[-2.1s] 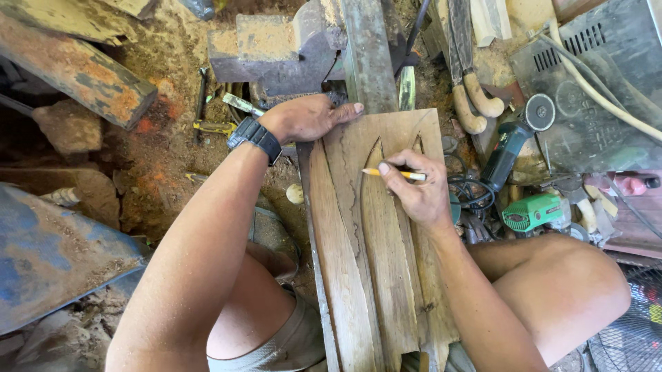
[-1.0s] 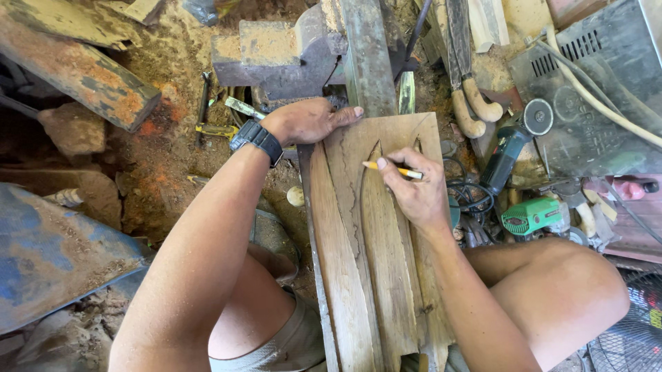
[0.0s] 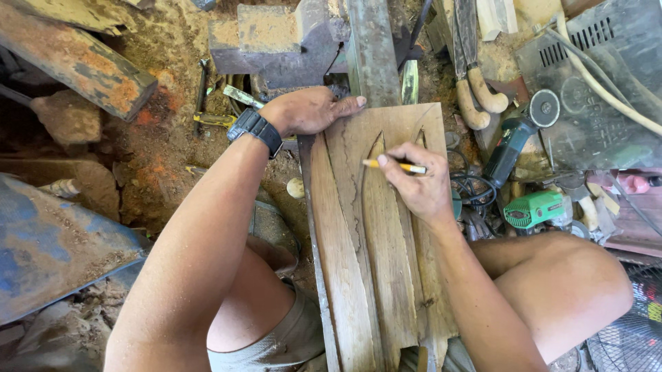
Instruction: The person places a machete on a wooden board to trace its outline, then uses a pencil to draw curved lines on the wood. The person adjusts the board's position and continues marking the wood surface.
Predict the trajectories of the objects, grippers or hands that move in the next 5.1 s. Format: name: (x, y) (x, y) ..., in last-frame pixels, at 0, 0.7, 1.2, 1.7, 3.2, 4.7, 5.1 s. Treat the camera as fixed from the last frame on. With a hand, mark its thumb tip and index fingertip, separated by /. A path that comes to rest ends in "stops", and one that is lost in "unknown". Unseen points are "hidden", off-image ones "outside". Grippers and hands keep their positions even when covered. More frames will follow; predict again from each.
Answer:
carved wooden board: (382, 236) (381, 235) (381, 235) (380, 236) (381, 234) (384, 232) (378, 222)
short yellow pencil: (396, 165) (410, 147) (410, 141) (407, 146) (420, 124) (479, 153) (481, 137)
left hand: (365, 103)/(324, 127) (366, 104)/(327, 130) (367, 106)/(323, 128) (366, 105)/(325, 129) (366, 105)/(325, 129) (367, 104)/(323, 133) (358, 89)/(330, 85)
right hand: (381, 160)/(382, 164) (399, 137)/(397, 142) (400, 133)/(398, 139) (397, 135)/(395, 141) (413, 112)/(410, 121) (465, 145)/(463, 139) (436, 144)/(441, 143)

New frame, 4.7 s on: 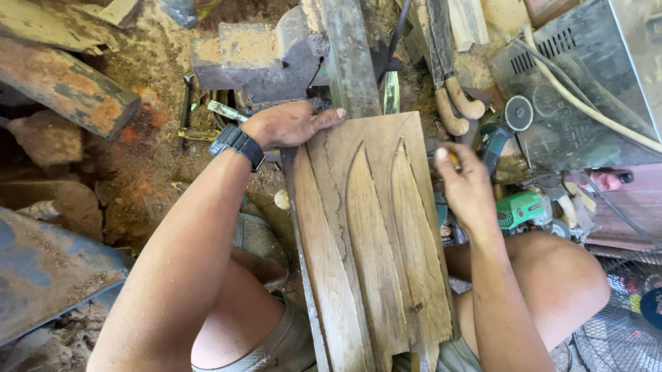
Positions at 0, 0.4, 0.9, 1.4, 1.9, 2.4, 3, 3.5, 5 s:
carved wooden board: (368, 240) (362, 230) (353, 206) (352, 208) (350, 207) (348, 208) (348, 209) (350, 196) (349, 160)
short yellow pencil: (454, 159) (454, 144) (455, 124) (455, 103) (420, 111) (414, 117) (415, 119) (417, 112) (429, 61)
left hand: (345, 117)/(304, 146) (335, 103)/(309, 100) (288, 77)/(273, 67) (299, 81)/(275, 63) (300, 78)/(274, 58) (300, 79)/(275, 59) (299, 79)/(276, 60) (283, 61)/(269, 49) (283, 47)/(300, 72)
right hand: (440, 152)/(438, 147) (413, 152)/(419, 151) (401, 108)/(393, 121) (432, 103)/(439, 96) (408, 100)/(401, 107) (405, 108)/(399, 114) (407, 107)/(400, 114) (409, 101)/(402, 106) (432, 78)/(413, 22)

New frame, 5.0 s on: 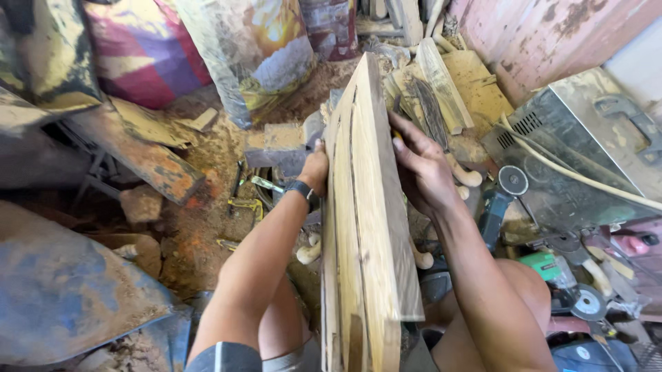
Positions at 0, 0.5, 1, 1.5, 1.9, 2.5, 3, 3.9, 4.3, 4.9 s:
carved wooden board: (362, 212) (353, 201) (356, 207) (359, 203) (360, 205) (355, 194) (325, 195) (319, 185) (334, 187) (350, 195)
left hand: (318, 141)/(330, 158) (326, 142)/(346, 152) (316, 144)/(330, 158) (317, 145)/(329, 161) (319, 147)/(332, 161) (303, 126)/(317, 143) (253, 97)/(263, 98) (234, 105)/(241, 99) (250, 107)/(256, 110) (272, 119)/(279, 128)
right hand: (396, 142)/(387, 118) (372, 110)/(364, 82) (373, 109)/(367, 87) (373, 116)/(373, 87) (378, 112)/(375, 90) (374, 121)/(370, 91) (374, 186)/(355, 129) (384, 221)/(362, 173) (405, 130)/(394, 114) (422, 131)/(408, 122)

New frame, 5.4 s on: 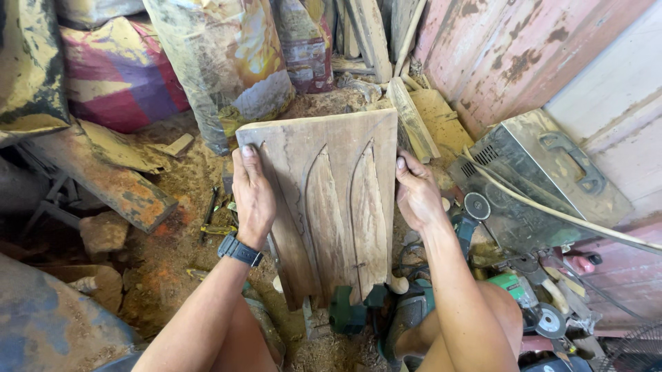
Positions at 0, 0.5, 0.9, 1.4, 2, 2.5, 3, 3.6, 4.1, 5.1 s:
carved wooden board: (327, 212) (320, 217) (338, 211) (356, 262) (359, 277) (357, 273) (353, 275) (354, 272) (353, 275) (358, 276)
short yellow pencil: hidden hidden hidden (395, 193) (401, 191) (388, 186) (365, 185) (366, 193) (335, 185) (306, 186)
left hand: (244, 150)/(257, 154) (193, 179)/(208, 162) (266, 159)/(267, 148) (290, 174)/(296, 187) (293, 182)/(287, 188) (296, 182)/(289, 173) (298, 183)/(288, 173) (287, 184)/(282, 177) (280, 181)/(284, 185) (278, 181)/(281, 179)
right hand: (398, 161)/(387, 148) (405, 200)/(392, 189) (414, 169)/(406, 152) (379, 195)/(382, 180) (395, 185)/(392, 183) (380, 179)/(380, 182) (360, 181)/(357, 184) (361, 189)/(358, 192) (330, 179)/(328, 183) (300, 184)/(299, 183)

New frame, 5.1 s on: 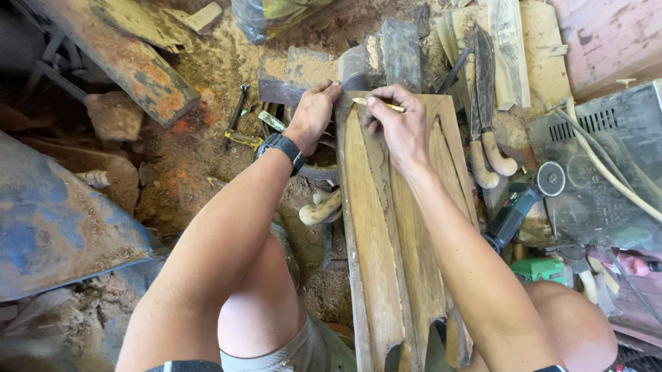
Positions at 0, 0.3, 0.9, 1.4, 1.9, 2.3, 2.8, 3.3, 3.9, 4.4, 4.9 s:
carved wooden board: (408, 227) (410, 229) (417, 227) (432, 255) (431, 252) (432, 250) (430, 247) stops
short yellow pencil: (379, 104) (381, 106) (376, 124) (393, 163) (393, 160) (390, 156) (398, 151) (393, 153) (397, 151) stops
left hand: (337, 86)/(337, 83) (342, 87)/(346, 87) (344, 97)/(351, 100) (364, 130)/(366, 128) (367, 136)/(370, 139) (368, 135)/(371, 138) (366, 134)/(370, 140) stops
right hand: (372, 99)/(370, 98) (378, 106)/(375, 94) (364, 124)/(374, 121) (386, 161)/(390, 153) (388, 159)/(391, 150) (385, 158)/(389, 151) (391, 150)/(394, 145) (386, 150)/(394, 150) (388, 148)/(398, 149) stops

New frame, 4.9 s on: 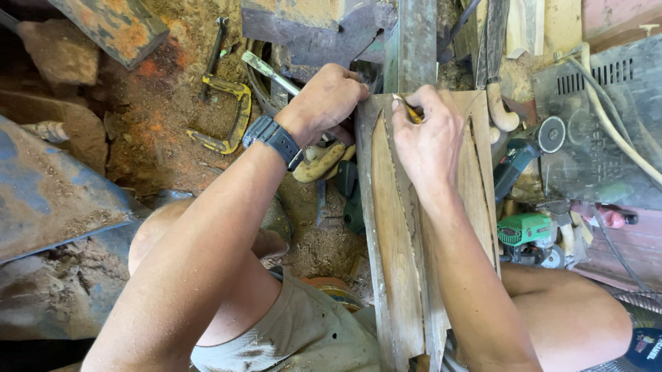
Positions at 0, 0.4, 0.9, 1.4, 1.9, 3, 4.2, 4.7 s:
short yellow pencil: (409, 110) (418, 108) (410, 111) (405, 114) (404, 115) (396, 159) (381, 166) (383, 150)
right hand: (397, 103)/(408, 107) (409, 102)/(418, 106) (403, 105)/(411, 102) (396, 106)/(406, 108) (394, 110)/(403, 106) (382, 167)/(390, 154) (378, 170)/(380, 159) (377, 153)/(379, 143)

